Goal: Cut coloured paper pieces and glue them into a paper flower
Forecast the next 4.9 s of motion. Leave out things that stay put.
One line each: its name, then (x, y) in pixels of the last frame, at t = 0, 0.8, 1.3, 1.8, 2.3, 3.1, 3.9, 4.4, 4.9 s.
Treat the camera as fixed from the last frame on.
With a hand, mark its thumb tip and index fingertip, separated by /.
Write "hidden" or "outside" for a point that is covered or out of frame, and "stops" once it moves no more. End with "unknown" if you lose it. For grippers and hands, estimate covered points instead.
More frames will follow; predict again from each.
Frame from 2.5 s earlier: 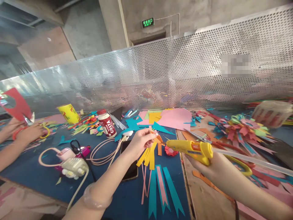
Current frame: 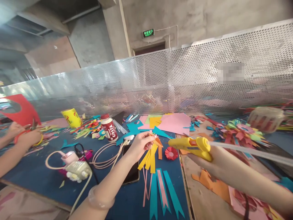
yellow hot glue gun: (195, 146) (123, 118) (91, 140) (94, 143) stops
orange paper leaf: (158, 142) (125, 204) (138, 178) (146, 162) (151, 151) (183, 130) (182, 128) (181, 129) (180, 131)
red paper flower: (171, 153) (171, 153) (171, 153) (171, 153) (171, 153) (172, 151) (170, 143) (172, 141) (172, 141)
red Costa bottle: (109, 128) (109, 128) (109, 128) (118, 124) (121, 125) stops
left hand: (156, 137)/(154, 140) (118, 185)/(117, 192) unknown
right hand: (190, 158)/(190, 158) (125, 127)/(129, 130) (83, 140)/(82, 146) (106, 132)/(104, 133) (150, 146)/(149, 145) (184, 131)/(186, 133) (184, 129)/(184, 129) (182, 131)/(184, 132) (181, 133)/(184, 135)

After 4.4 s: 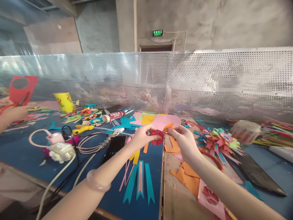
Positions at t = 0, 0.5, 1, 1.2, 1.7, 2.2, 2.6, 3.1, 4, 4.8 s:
right hand: (168, 129)/(170, 130) (167, 130)/(169, 133) (167, 131)/(168, 133) (166, 131)/(168, 132) (166, 132)/(167, 132) (166, 131)/(167, 132) (166, 132)/(166, 132) (161, 133)/(160, 136) stops

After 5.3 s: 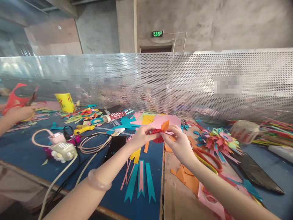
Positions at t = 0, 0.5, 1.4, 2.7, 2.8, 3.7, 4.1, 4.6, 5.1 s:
orange paper leaf: (165, 126) (168, 131) (170, 133) (170, 129) stops
right hand: (162, 133)/(161, 133) (164, 135)/(163, 136) (163, 140)/(166, 131) (166, 134)/(173, 121) (166, 133)/(173, 121) (166, 133)/(172, 123) (165, 132)/(171, 123) (166, 132)/(173, 122) (165, 130)/(173, 120)

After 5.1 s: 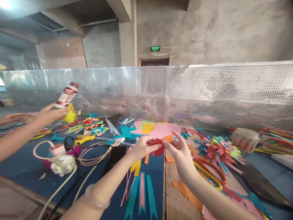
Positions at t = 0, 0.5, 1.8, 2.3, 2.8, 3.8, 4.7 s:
orange paper leaf: (168, 139) (168, 139) (155, 135) (171, 145) (173, 143) (165, 159) hidden
red paper flower: (157, 147) (157, 147) (149, 142) (160, 149) (163, 147) (158, 168) (159, 167)
left hand: (161, 146)/(158, 148) (161, 146)/(160, 147) (150, 140)/(151, 140) (150, 139)/(150, 144) (138, 139)/(139, 142) (130, 151)/(130, 152) (163, 155)/(165, 154)
right hand: (166, 140)/(173, 130) (167, 139)/(174, 130) (167, 145)/(167, 147) (160, 148)/(164, 158) (163, 147)/(167, 157) (159, 162)/(171, 177) (164, 147)/(164, 148)

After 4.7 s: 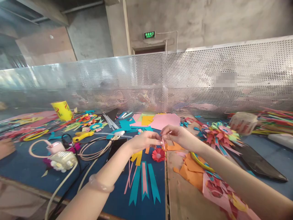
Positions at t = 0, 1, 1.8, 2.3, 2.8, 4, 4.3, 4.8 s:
orange paper leaf: hidden (165, 143) (158, 125) (159, 125) (158, 121) (159, 122) (161, 122) (162, 122)
red paper flower: (158, 155) (159, 152) (155, 137) (154, 136) (155, 134) (157, 136) stops
yellow-handled scissors: (193, 156) (193, 151) (199, 145) (199, 144) (177, 148) (176, 149) (177, 149) (179, 150)
small pink paper leaf: (163, 143) (175, 171) stops
left hand: (162, 144)/(164, 143) (164, 150)/(157, 147) (157, 132)/(153, 131) (158, 132)/(158, 130) (158, 129)/(157, 131) (161, 130)/(160, 131) (162, 130)/(162, 131) (163, 131)/(163, 132)
right hand: (163, 136)/(163, 137) (197, 151)/(204, 154) (198, 152)/(209, 150) (189, 144)/(193, 144) (171, 148)/(173, 152) (169, 150)/(172, 155) (171, 151)/(174, 156) (171, 151)/(175, 157)

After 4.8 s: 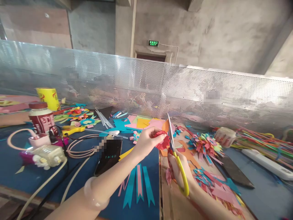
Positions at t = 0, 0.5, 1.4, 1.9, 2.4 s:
orange paper leaf: (165, 127) (164, 126) (156, 138) (157, 140) (156, 142)
red paper flower: (162, 140) (157, 136) (144, 136) (145, 137) (146, 138)
yellow-handled scissors: (176, 155) (178, 154) (183, 157) (186, 158) hidden
left hand: (166, 135)/(164, 136) (162, 133)/(162, 132) (151, 139)/(150, 139) (151, 141)/(150, 139) (151, 144)/(150, 142)

